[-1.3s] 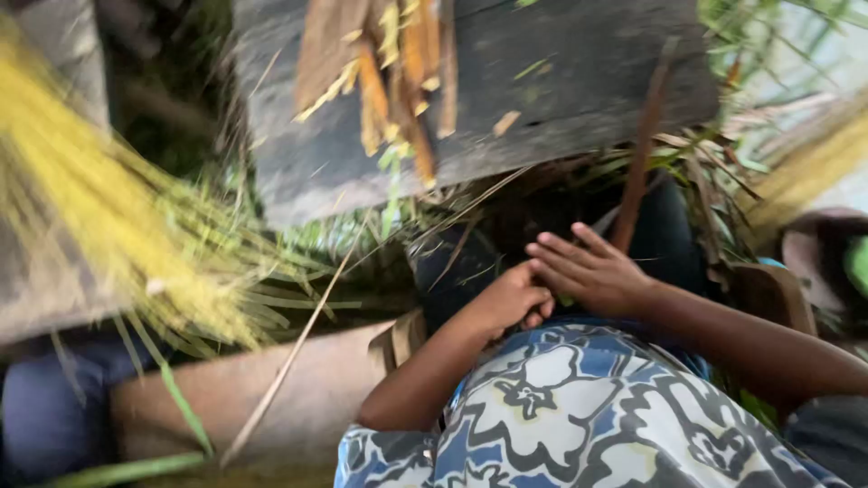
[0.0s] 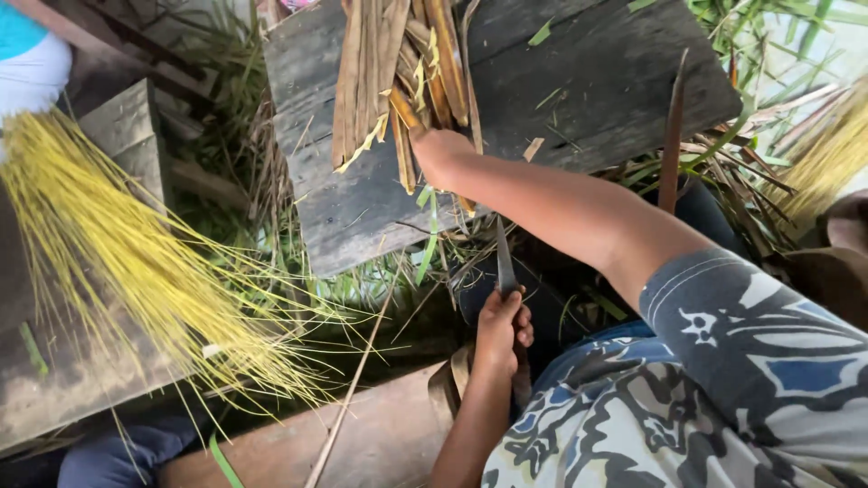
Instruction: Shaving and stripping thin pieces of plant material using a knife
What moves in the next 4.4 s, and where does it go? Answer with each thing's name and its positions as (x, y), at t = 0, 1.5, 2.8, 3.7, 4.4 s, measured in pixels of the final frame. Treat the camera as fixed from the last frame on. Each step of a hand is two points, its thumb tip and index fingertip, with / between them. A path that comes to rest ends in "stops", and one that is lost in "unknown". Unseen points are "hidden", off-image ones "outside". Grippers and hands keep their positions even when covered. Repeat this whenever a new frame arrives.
knife with a pointed metal blade: (507, 275) (510, 281) (595, 252) (606, 233) (603, 240)
dried brown palm leaflet with thin midrib: (403, 108) hidden (515, 40) (526, 34) (500, 70)
left hand: (518, 293)/(522, 292) (523, 298)/(526, 293) (587, 270)/(590, 272) (597, 247)/(604, 239) (598, 255)/(604, 247)
right hand: (426, 172)/(422, 145) outside (664, 195)/(653, 188) (655, 183)/(645, 186) (643, 192)/(641, 193)

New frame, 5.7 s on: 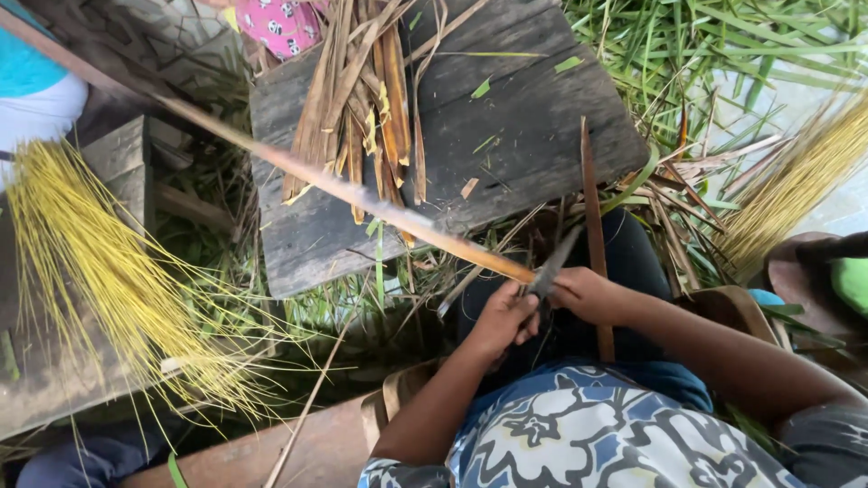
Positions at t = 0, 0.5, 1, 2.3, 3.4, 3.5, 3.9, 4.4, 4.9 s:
knife with a pointed metal blade: (541, 283) (550, 290) (541, 283) (534, 287) (528, 304) (531, 301) (495, 278) (499, 273) (512, 276)
dried brown palm leaflet with thin midrib: (325, 183) (374, 183) (474, 251) (366, 191) (405, 184) (393, 184) (437, 199) (338, 177) (394, 203)
left hand: (535, 298)/(539, 285) (544, 300)/(547, 270) (531, 300)/(534, 276) (523, 308)/(528, 303) (514, 325)/(527, 291) (514, 320)/(526, 291) (495, 300)/(500, 285) (491, 289)/(496, 287) (504, 300)/(510, 304)
right hand: (546, 289)/(554, 297) (554, 291)/(570, 292) (542, 294)/(556, 304) (533, 303)/(535, 311) (536, 305)/(536, 328) (536, 306)/(536, 329) (526, 323)/(513, 325) (505, 313)/(512, 295) (531, 298)/(528, 314)

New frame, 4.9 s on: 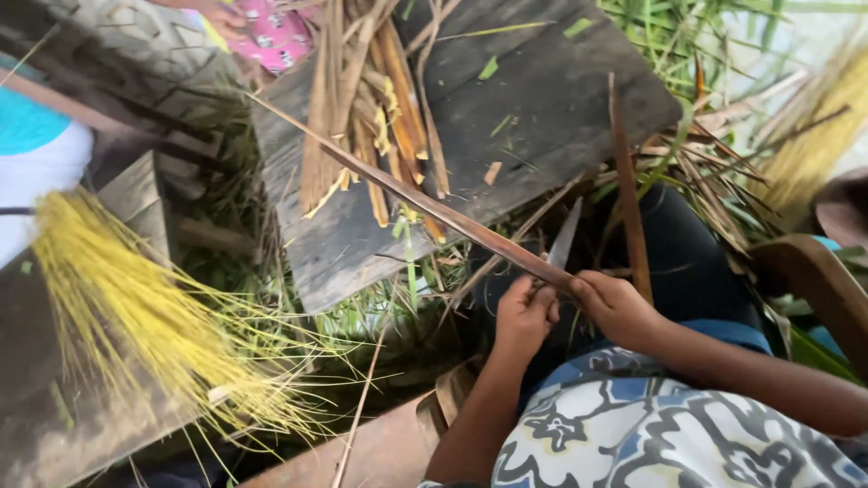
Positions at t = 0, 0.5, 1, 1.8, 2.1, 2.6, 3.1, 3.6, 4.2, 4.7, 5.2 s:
knife with a pointed metal blade: (556, 260) (540, 251) (550, 259) (518, 252) (570, 261) (513, 264) (437, 248) (406, 269) (411, 265) (414, 263) (539, 277)
dried brown palm leaflet with thin midrib: (420, 202) (406, 201) (422, 220) (493, 259) (504, 250) (509, 260) (539, 282) (638, 203) (785, 86) (603, 139) (448, 184)
left hand: (551, 286)/(559, 290) (543, 285)/(546, 278) (547, 287)/(549, 273) (519, 278)/(521, 281) (568, 294)/(565, 297) (518, 275)/(526, 281) (443, 270)/(445, 260) (417, 276)/(409, 282) (421, 274)/(419, 274) (426, 273)/(424, 271) (533, 295)/(527, 251)
right hand: (577, 281)/(575, 298) (576, 294)/(576, 281) (570, 302)/(576, 282) (640, 334)/(638, 325) (605, 328)/(601, 306) (637, 335)/(634, 317) (714, 342)/(706, 328) unknown

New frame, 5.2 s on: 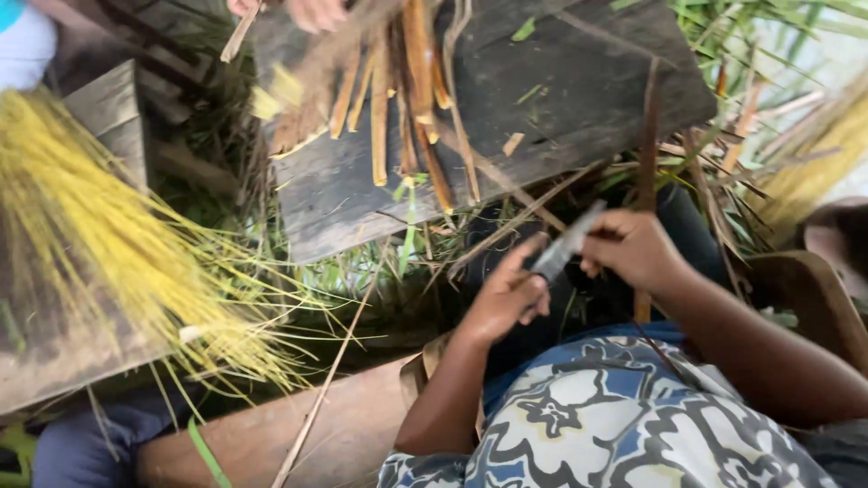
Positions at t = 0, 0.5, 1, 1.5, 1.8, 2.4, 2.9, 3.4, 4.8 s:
knife with a pointed metal blade: (549, 264) (512, 241) (469, 233) (582, 279) (582, 278) (559, 258) (561, 265) (524, 251) (553, 271)
dried brown palm leaflet with thin midrib: (468, 153) (361, 188) (440, 219) (428, 188) (453, 177) (460, 179) (462, 181) (471, 197) (464, 195)
left hand: (540, 282)/(540, 236) (511, 260)/(509, 224) (472, 245)/(461, 218) (571, 300)/(577, 256) (571, 296)/(576, 254) (556, 280)/(556, 248) (556, 288)/(555, 246) (522, 269)/(516, 233) (548, 291)/(551, 248)
right hand: (578, 244)/(577, 230) (569, 262)/(563, 251) (589, 290)/(582, 290) (588, 274)/(587, 275) (593, 273)/(594, 278) (591, 290)/(590, 286) (597, 295)/(598, 293) (613, 315)/(614, 311) (601, 319)/(602, 294)

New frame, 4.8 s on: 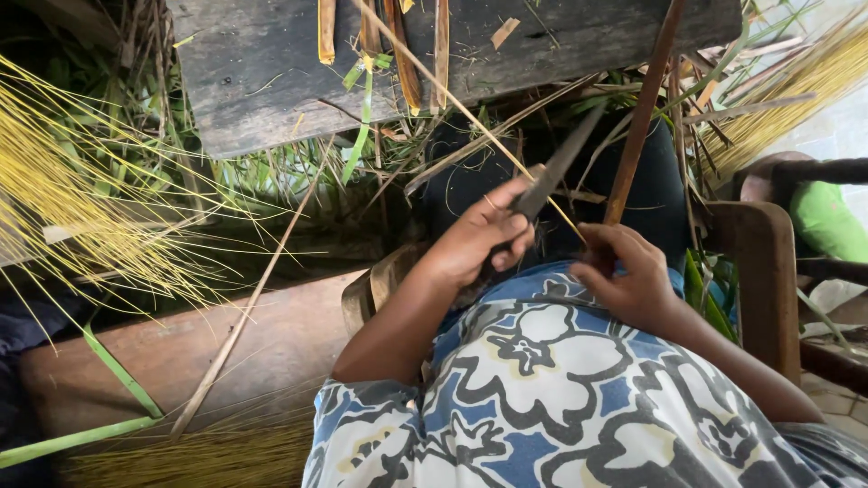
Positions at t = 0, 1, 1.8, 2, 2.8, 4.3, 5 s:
knife with a pointed metal blade: (533, 198) (525, 193) (562, 225) (562, 225) (482, 167) (481, 159) (470, 158)
dried brown palm leaflet with thin midrib: (441, 88) (447, 93) (438, 97) (438, 87) (447, 116) (427, 101) (456, 127)
left hand: (525, 221)/(535, 170) (518, 219)/(526, 173) (550, 248)/(562, 200) (547, 246)/(559, 193) (479, 186)/(476, 147) (477, 186)/(473, 144) (469, 182)/(465, 139)
right hand: (575, 256)/(580, 230) (586, 226)/(571, 229) (586, 235)/(585, 227) (589, 234)/(589, 231) (593, 251)/(578, 247) (561, 222)/(549, 217) (612, 273)/(603, 264)

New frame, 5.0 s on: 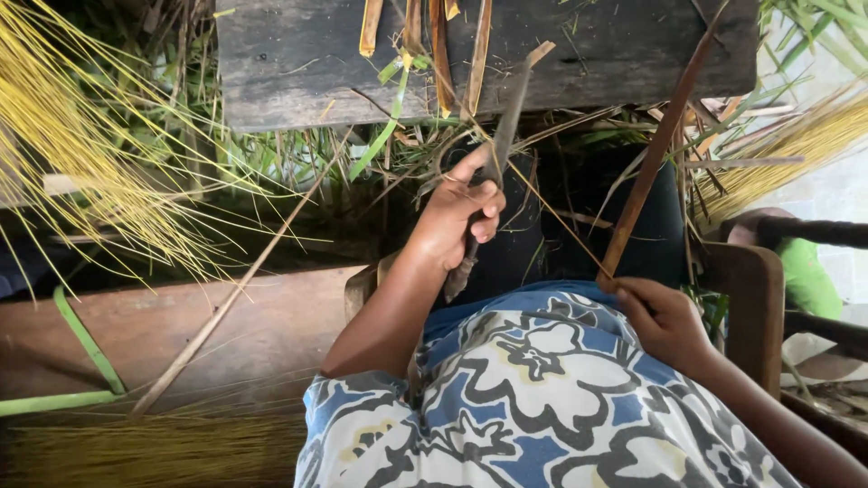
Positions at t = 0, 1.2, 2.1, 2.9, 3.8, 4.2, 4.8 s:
knife with a pointed metal blade: (495, 163) (467, 150) (445, 138) (573, 232) (537, 201) (549, 206) (553, 209)
dried brown palm leaflet with thin midrib: (481, 133) (547, 209) (623, 163) (477, 92) (477, 102) (483, 91) (482, 91)
left hand: (491, 186)/(491, 144) (472, 167)/(468, 126) (457, 160)/(456, 166) (559, 254)/(576, 205) (532, 220)/(538, 176) (541, 228)/(548, 185) (540, 231)/(548, 194)
right hand: (614, 292)/(607, 283) (681, 376)/(674, 355) (669, 315)/(663, 319) (587, 232)/(584, 240) (589, 247)/(585, 240) (591, 247)/(584, 233) (579, 229)/(570, 221)

